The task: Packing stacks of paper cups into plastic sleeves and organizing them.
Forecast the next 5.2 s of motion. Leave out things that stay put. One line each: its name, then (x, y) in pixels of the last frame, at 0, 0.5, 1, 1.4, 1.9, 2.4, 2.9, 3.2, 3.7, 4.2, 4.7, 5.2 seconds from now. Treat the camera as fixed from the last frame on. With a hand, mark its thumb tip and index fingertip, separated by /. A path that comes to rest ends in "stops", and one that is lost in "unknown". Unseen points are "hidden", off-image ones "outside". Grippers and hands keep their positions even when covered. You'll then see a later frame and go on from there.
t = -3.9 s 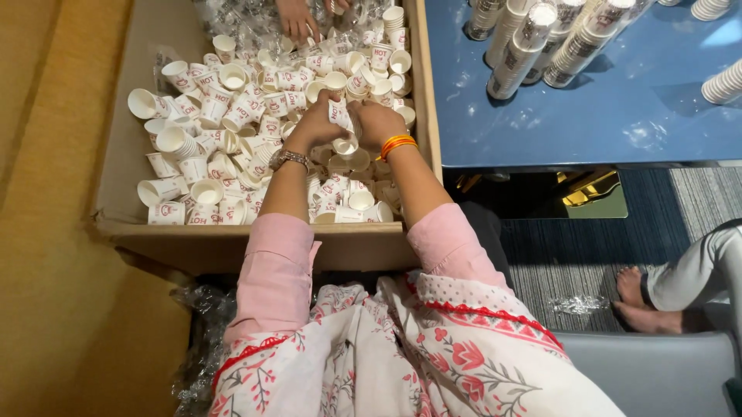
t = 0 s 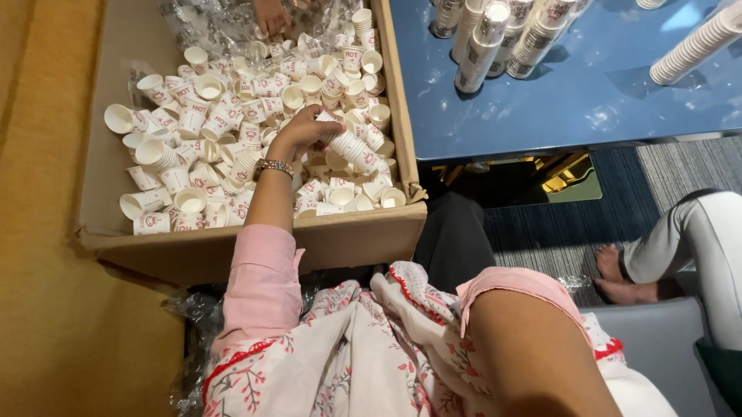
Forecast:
tall stack of white paper cups: (348, 144) (350, 146) (300, 101) (295, 99) (272, 56) (298, 67) (308, 115) (319, 111) (299, 99) (301, 102) (303, 98) (309, 104)
left hand: (345, 128)/(336, 120) (342, 126)/(335, 117) (306, 92)/(302, 88) (293, 86)/(284, 86) (245, 49)/(267, 59) (284, 61)/(292, 68) (301, 89)/(294, 94) (330, 87)/(320, 83) (420, 332)/(435, 297) (398, 240)/(395, 230) (458, 206)/(437, 211) (321, 100)/(297, 84)

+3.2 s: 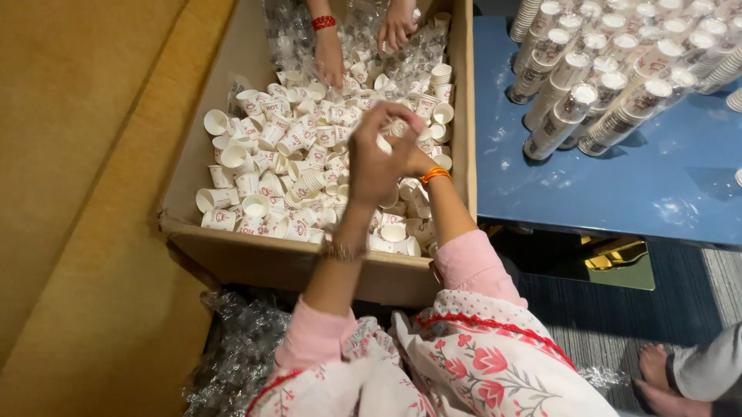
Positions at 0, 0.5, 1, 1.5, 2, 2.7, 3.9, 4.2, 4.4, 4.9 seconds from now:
tall stack of white paper cups: (385, 144) (371, 130) (372, 133) (374, 130) (379, 136) (376, 106) (390, 117) (377, 97) stops
left hand: (414, 133)/(404, 127) (502, 413)/(513, 377) (481, 308)/(472, 294) (549, 291)/(519, 286) (392, 136)/(372, 117) (388, 128)/(376, 91) (387, 144)/(382, 109) (397, 118)/(382, 103) (389, 105)/(377, 93) (394, 112)/(381, 99)
right hand: (373, 169)/(372, 141) (374, 160)/(376, 136) (374, 162)/(377, 135) (375, 160)/(380, 130) (381, 158)/(382, 129) (393, 120)/(418, 78) (393, 115)/(399, 79) (415, 113)/(416, 106) (415, 172)/(422, 155) (410, 135)/(415, 117)

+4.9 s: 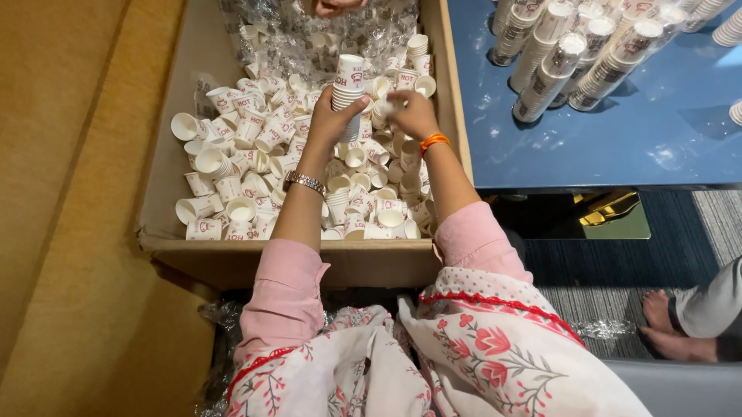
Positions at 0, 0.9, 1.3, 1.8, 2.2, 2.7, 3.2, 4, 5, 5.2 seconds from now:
tall stack of white paper cups: (348, 91) (378, 95) (344, 75) (339, 76) (341, 77) (343, 77) (350, 78) (372, 98) stops
left hand: (367, 99)/(353, 88) (381, 128)/(362, 101) (364, 91)/(351, 79) (359, 88)/(342, 73) (361, 91)/(346, 73) (363, 92)/(348, 75) (363, 97)/(345, 80) (380, 108)/(368, 99) (370, 95)/(367, 104) (370, 95)/(367, 103)
right hand: (388, 121)/(391, 102) (406, 63)/(391, 70) (371, 102)/(371, 95) (409, 155)/(411, 142) (412, 152)/(410, 143) (410, 162)/(409, 148) (380, 100)/(392, 75) (378, 92)/(383, 87) (405, 65)/(412, 61) (401, 65)/(408, 52)

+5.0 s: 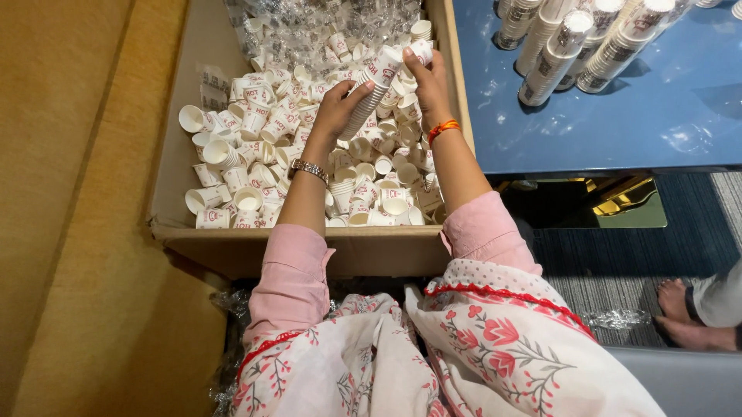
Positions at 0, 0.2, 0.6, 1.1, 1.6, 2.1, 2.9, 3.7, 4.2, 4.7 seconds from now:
tall stack of white paper cups: (371, 90) (372, 90) (371, 95) (378, 89) (367, 79) (433, 52) (536, 119) (549, 96) stops
left hand: (371, 85)/(368, 95) (371, 85)/(368, 94) (374, 87)/(371, 95) (377, 89)/(372, 97) (356, 74)/(367, 77) (348, 68)/(360, 62) (357, 154)/(354, 140) (366, 144)/(359, 125) (332, 89)/(333, 73) (345, 79)/(325, 70)
right hand: (406, 53)/(414, 48) (402, 53)/(410, 40) (392, 61)/(391, 61) (426, 42)/(418, 48) (380, 76)/(380, 53) (406, 103)/(421, 68) (511, 162)/(550, 134) (425, 143)/(424, 131) (407, 169)/(409, 161) (416, 158)/(417, 152)

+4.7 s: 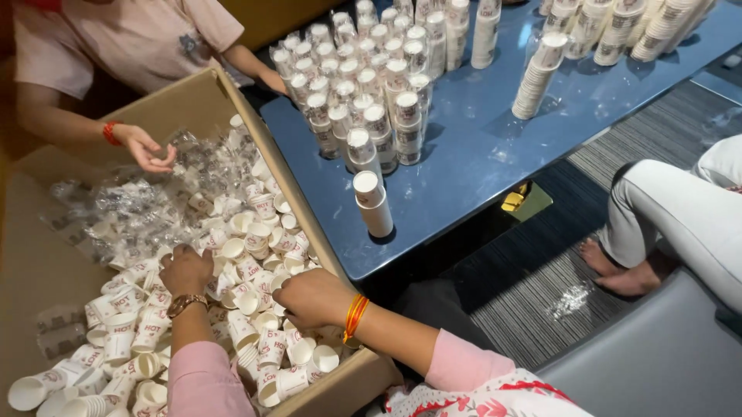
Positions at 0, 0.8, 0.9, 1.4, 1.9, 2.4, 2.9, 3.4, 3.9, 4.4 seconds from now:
clear plastic sleeve: hidden (435, 365) (448, 367) (445, 406) outside (460, 416) outside outside outside outside
left hand: (210, 251)/(188, 250) outside/(412, 415) outside (428, 404)/(424, 399) outside/(437, 400) outside/(453, 410) (428, 416)/(426, 405) (424, 411)/(426, 402) outside (429, 406)/(425, 406)
right hand: (293, 312)/(293, 303) (499, 360)/(477, 334) (524, 416)/(500, 374) outside (481, 408)/(467, 392) (481, 395)/(468, 394) (484, 407)/(468, 400) (464, 416)/(461, 404) (465, 398)/(458, 391) (464, 390)/(462, 381)

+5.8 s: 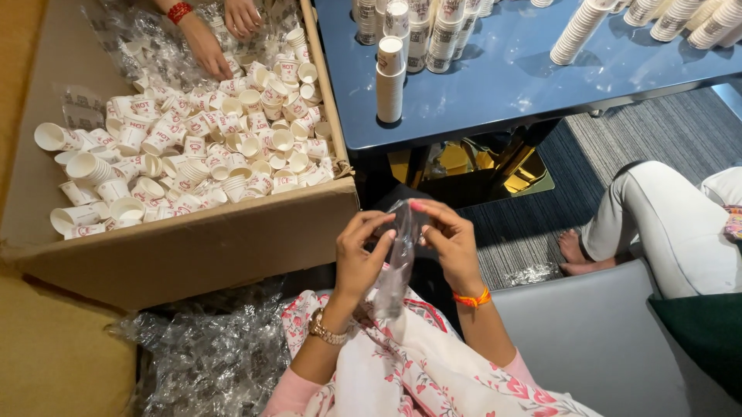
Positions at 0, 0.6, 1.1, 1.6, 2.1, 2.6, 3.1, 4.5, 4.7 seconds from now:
tall stack of white paper cups: (390, 81) (390, 81) (390, 81) (396, 77) (448, 135) (430, 315) (383, 248) (396, 247) (390, 248)
clear plastic sleeve: (395, 259) (402, 49) (398, 41) (402, 73) (468, 149) (443, 329) (398, 256) (404, 256) (398, 258)
left hand: (391, 231)/(391, 212) (388, 49)/(382, 39) (374, 57)/(374, 60) (381, 109)/(379, 101) (419, 111)/(411, 114) (387, 266)/(388, 264) (401, 233)/(392, 234) (427, 241)/(406, 209) (424, 233)/(420, 221)
right hand: (423, 228)/(413, 205) (426, 58)/(420, 29) (414, 74)/(413, 49) (408, 111)/(411, 96) (466, 128)/(453, 119) (437, 251)/(445, 256) (433, 235)/(421, 228) (428, 221)/(439, 199) (426, 221)/(448, 198)

